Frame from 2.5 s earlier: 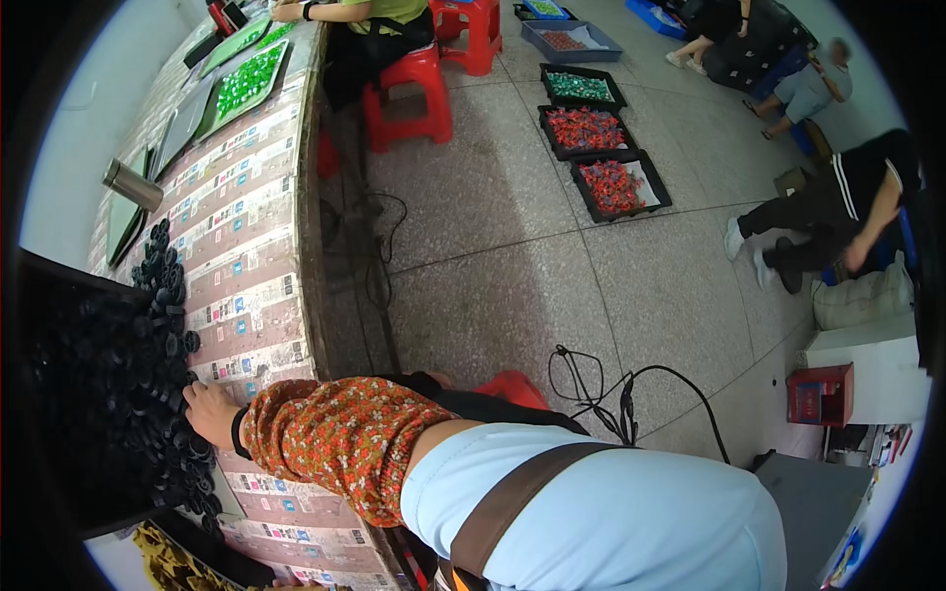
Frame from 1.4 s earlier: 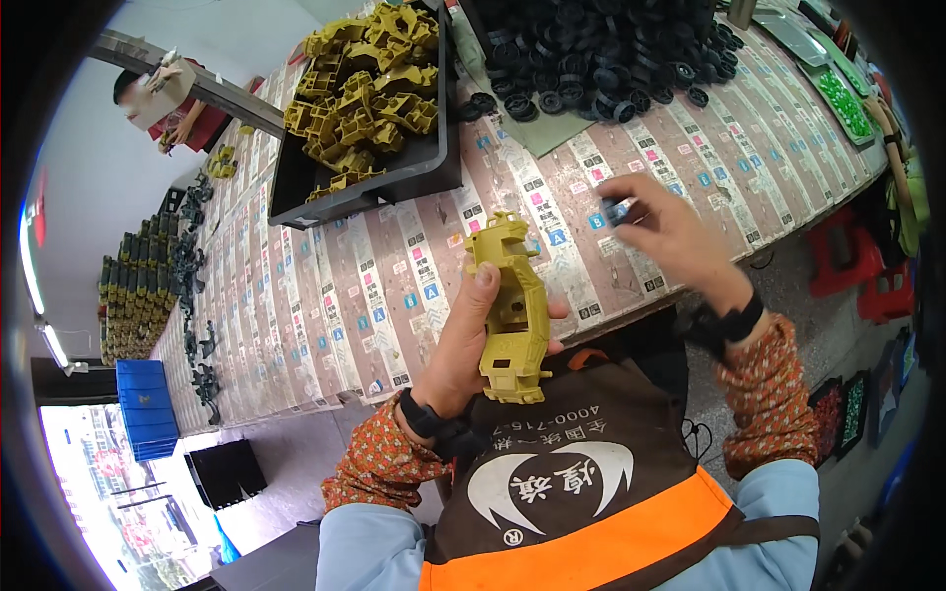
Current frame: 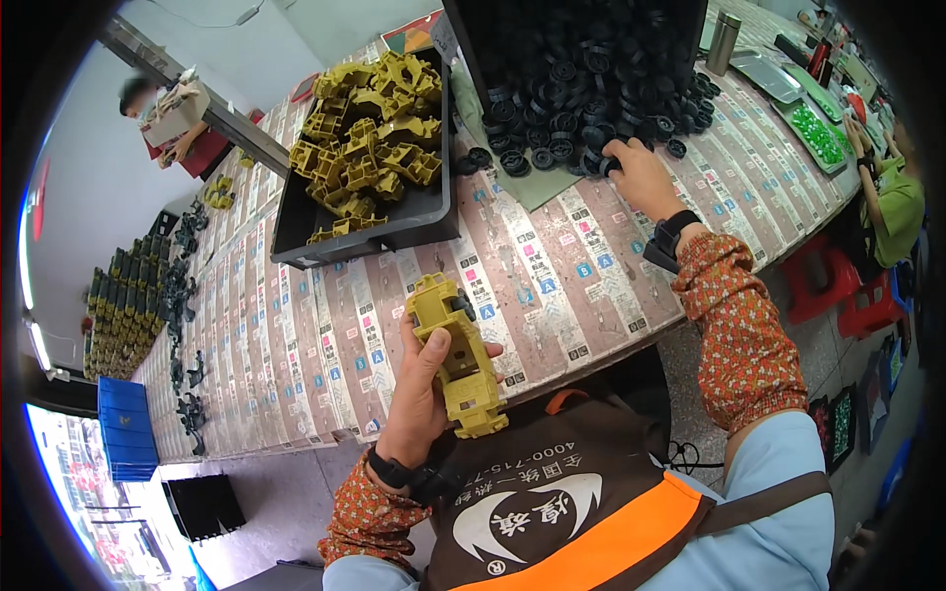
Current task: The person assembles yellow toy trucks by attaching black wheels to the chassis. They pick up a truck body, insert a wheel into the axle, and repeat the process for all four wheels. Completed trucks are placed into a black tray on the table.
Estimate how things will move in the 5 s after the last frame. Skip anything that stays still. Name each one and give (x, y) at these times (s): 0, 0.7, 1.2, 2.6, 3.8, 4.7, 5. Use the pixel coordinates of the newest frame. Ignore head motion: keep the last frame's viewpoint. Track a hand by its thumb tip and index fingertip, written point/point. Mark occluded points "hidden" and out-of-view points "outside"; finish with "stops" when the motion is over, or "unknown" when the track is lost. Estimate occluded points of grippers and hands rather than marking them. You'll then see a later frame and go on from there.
yellow toy truck body: (457, 356) (457, 329) (456, 332) (472, 330) (238, 222) stops
yellow toy truck body: hidden hidden hidden hidden hidden (381, 290) (428, 362)
black toy wheel: (466, 306) (452, 276) (446, 283) hidden hidden hidden hidden
black toy wheel: (609, 164) (539, 340) (524, 359) hidden hidden hidden hidden
left hand: (442, 331)/(440, 299) (442, 306)/(455, 292) (445, 310)/(452, 299) (448, 331)/(400, 306) (317, 192)/(312, 158) (398, 367)/(402, 358) (443, 413)/(407, 388)
right hand: (615, 169)/(611, 153) (547, 354)/(537, 332) (537, 374)/(524, 345) (533, 401)/(501, 361) (573, 321)/(557, 314) (440, 331)/(427, 305) (450, 354)/(436, 345)

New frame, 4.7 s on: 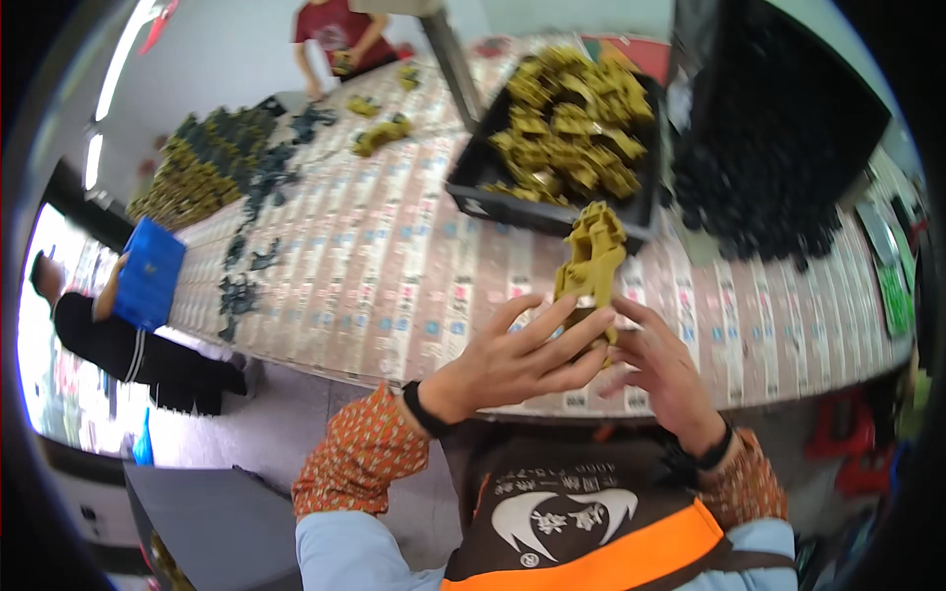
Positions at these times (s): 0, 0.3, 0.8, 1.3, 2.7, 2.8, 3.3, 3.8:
yellow toy truck body: (593, 273) (599, 356) (566, 358) (544, 373) (600, 352) (606, 357) (623, 372) (619, 377)
black toy wheel: hidden hidden hidden hidden (777, 284) (756, 283) (654, 338) (653, 343)
left hand: (575, 350)/(598, 344) (583, 408)/(587, 373) (570, 346)/(573, 326) (548, 361)/(546, 340) (594, 323)/(607, 324) (597, 325)/(614, 333) (632, 353)/(617, 326) (634, 367)/(611, 327)
right hand: (637, 334)/(614, 305) (626, 357)/(601, 343) (634, 364)/(646, 313) (748, 242)/(766, 222) (774, 291)/(773, 269) (754, 303)/(752, 275) (659, 358)/(656, 316) (657, 363)/(657, 323)

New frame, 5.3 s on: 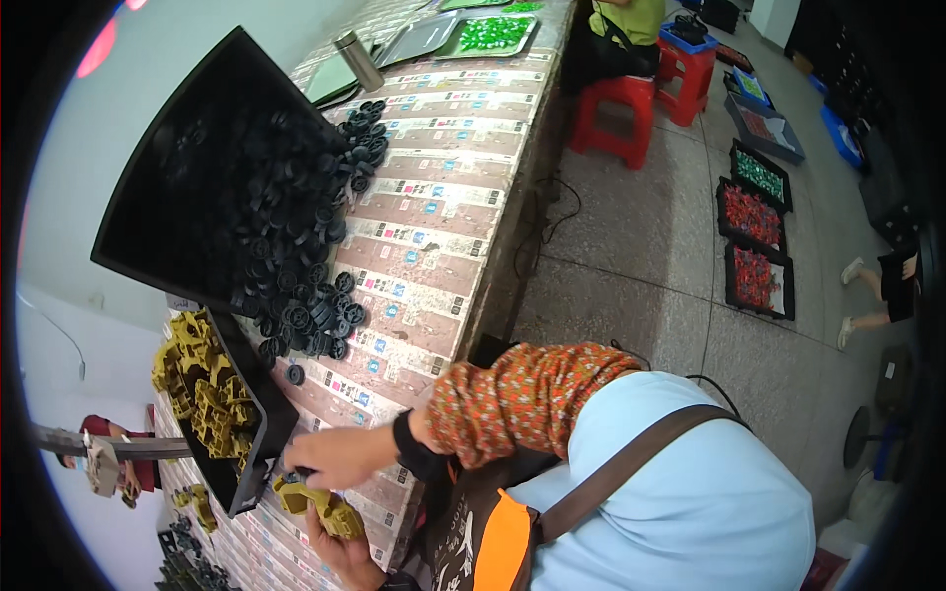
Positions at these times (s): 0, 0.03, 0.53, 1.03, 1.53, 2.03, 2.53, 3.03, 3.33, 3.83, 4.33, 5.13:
yellow toy truck body: (319, 507) (317, 505) (325, 487) (324, 474) (322, 474) (325, 485) (319, 492) (320, 500) (344, 501) (356, 513) (369, 508) (357, 521)
black toy wheel: (303, 471) (308, 480) (341, 483) (363, 462) (379, 460) (374, 477) (363, 489) (353, 501) hidden hidden hidden hidden
black toy wheel: hidden hidden hidden hidden hidden hidden hidden (332, 349) (337, 340) (361, 339) (332, 429) (335, 472)
left hand: (303, 506)/(312, 488) (302, 505)/(311, 487) (313, 494)/(322, 471) (310, 473)/(321, 448) (314, 474)/(319, 450) (324, 486)/(316, 467) (320, 495)/(304, 482) (312, 507)/(310, 482) (345, 516)/(325, 498) (334, 528)/(340, 499) (328, 519)/(353, 484) (330, 520)/(354, 498)
right hand: (321, 476)/(304, 461) (320, 493)/(297, 474) (357, 498)/(326, 473) (378, 481)/(347, 455) (400, 468)/(363, 449) (391, 481)/(360, 465) (411, 493)/(348, 476) (339, 339)/(330, 333) (345, 342)/(330, 337) (377, 338)/(351, 339) (345, 432)/(320, 423) (345, 477)/(338, 468)

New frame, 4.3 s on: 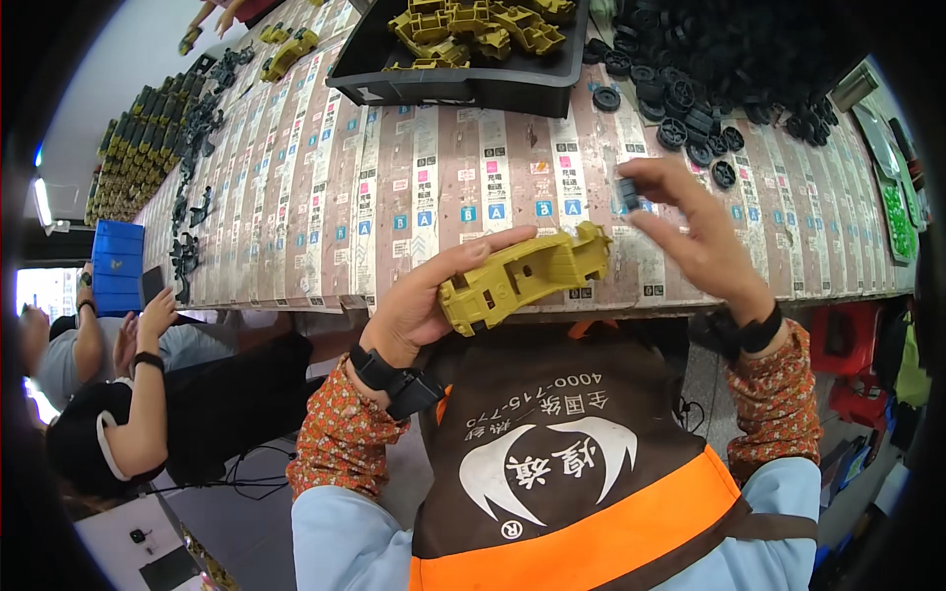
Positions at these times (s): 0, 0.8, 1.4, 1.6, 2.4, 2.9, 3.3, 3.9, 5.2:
yellow toy truck body: (523, 276) (498, 271) (532, 289) (530, 284) (524, 292) (541, 305) (506, 247) (491, 247) (474, 228)
black toy wheel: (627, 194) (562, 214) (570, 218) (566, 222) (557, 220) (577, 231) (522, 164) (500, 174) (475, 157)
black toy wheel: hidden hidden hidden hidden hidden hidden hidden (674, 138) (539, 262)
left hand: (481, 233)/(526, 231) (478, 234)/(522, 248) (537, 262)/(539, 241) (540, 264)/(536, 244) (529, 265)/(540, 267) (548, 283)/(554, 275) (510, 234)/(518, 213) (490, 232)/(498, 215) (486, 223)/(470, 194)
right hand: (636, 216)/(627, 173) (574, 236)/(572, 217) (575, 239)/(562, 200) (576, 268)/(566, 209) (574, 249)/(576, 207) (590, 264)/(592, 222) (701, 135)/(698, 125) (682, 151)/(676, 117) (554, 274)/(534, 242)

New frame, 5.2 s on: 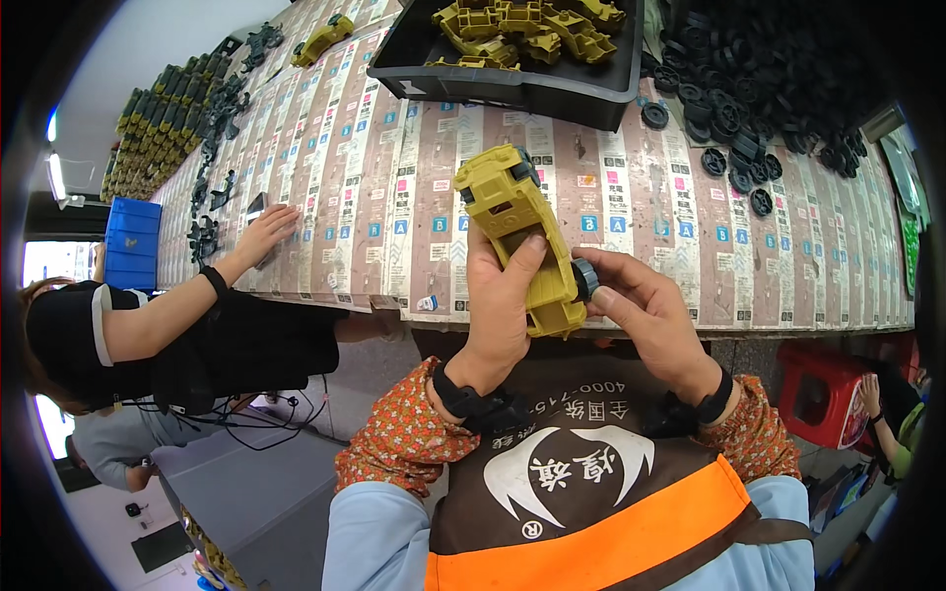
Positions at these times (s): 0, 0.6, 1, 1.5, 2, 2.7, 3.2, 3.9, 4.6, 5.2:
yellow toy truck body: (523, 241) (535, 242) (380, 160) (341, 60) stops
yellow toy truck body: hidden hidden hidden hidden outside (489, 176) (558, 241) (587, 267) (567, 243) (526, 215)
black toy wheel: hidden hidden hidden hidden hidden (657, 129) (609, 189) (616, 219) (593, 187) (526, 148)
black toy wheel: hidden hidden hidden hidden hidden hidden (722, 157) (722, 157) (717, 158) (614, 244)
left hand: (537, 237)/(520, 205) (541, 242)/(516, 203) (367, 147)/(383, 149) outside outside (467, 133)/(509, 129) (578, 219)/(568, 189) (604, 256)/(580, 212) (580, 217)/(577, 210) (545, 195)/(531, 185)
right hand: (599, 293)/(580, 259) (597, 345)/(568, 272) (633, 287)/(607, 270) (708, 277)/(689, 262) (736, 224)/(723, 208) (656, 140)/(653, 117) (623, 205)/(609, 160) (641, 288)/(629, 203) (714, 161)/(721, 150) (609, 263)/(606, 232)

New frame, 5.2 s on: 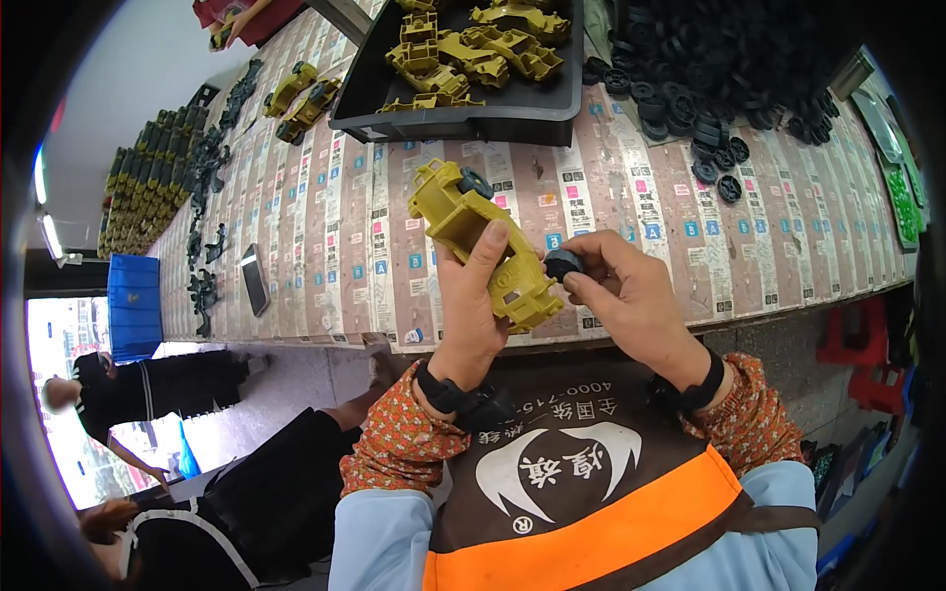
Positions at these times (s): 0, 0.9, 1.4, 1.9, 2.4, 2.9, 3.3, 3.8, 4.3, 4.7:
yellow toy truck body: (485, 247) (492, 252) (541, 236) (572, 308) (511, 273) (493, 327) (515, 325) (518, 328) (541, 336) (501, 296)
black toy wheel: (563, 266) (572, 304) (524, 285) (480, 268) (442, 254) (434, 282) (472, 276) (478, 276) (510, 286) (467, 230)
black toy wheel: hidden hidden hidden (589, 237) (552, 272) (532, 252) (541, 255) (542, 258) (565, 283) (519, 226)
left hand: (497, 227)/(489, 216) (509, 242)/(477, 220) (529, 251)/(513, 204) (552, 281)/(583, 271) (490, 258)/(464, 215) (486, 295)/(485, 261) (519, 298)/(496, 256) (520, 303)/(506, 262) (556, 320)/(529, 260) (513, 273)/(503, 236)
right hand: (571, 279)/(566, 250) (590, 323)/(562, 285) (742, 181)/(745, 164) (598, 229)/(601, 214) (544, 273)/(557, 257) (541, 262)/(524, 238) (543, 272)/(532, 241) (553, 278)/(533, 242) (585, 314)/(560, 261) (704, 161)/(721, 155)

